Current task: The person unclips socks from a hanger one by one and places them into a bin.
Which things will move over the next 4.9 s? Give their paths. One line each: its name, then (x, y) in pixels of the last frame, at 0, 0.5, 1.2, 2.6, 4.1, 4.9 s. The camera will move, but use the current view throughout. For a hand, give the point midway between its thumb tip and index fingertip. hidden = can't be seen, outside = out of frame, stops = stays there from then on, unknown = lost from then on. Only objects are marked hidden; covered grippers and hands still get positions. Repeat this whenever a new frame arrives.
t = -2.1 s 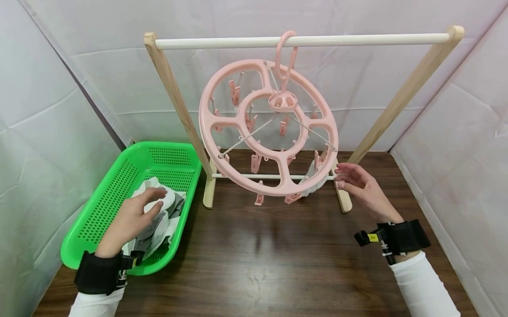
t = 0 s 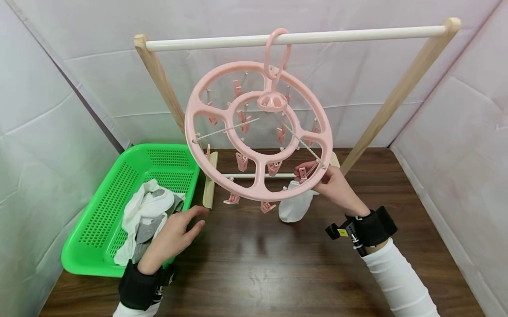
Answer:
pink round clip hanger: (260, 130) (260, 129) (263, 128) (269, 126) stops
white sock: (295, 203) (290, 212) (286, 217) (278, 219) (261, 218) (217, 219)
left hand: (212, 215) (233, 219) (265, 219) (282, 208) (264, 208) (221, 213)
right hand: (302, 174) (298, 179) (294, 184) (279, 189) (289, 184) (295, 187)

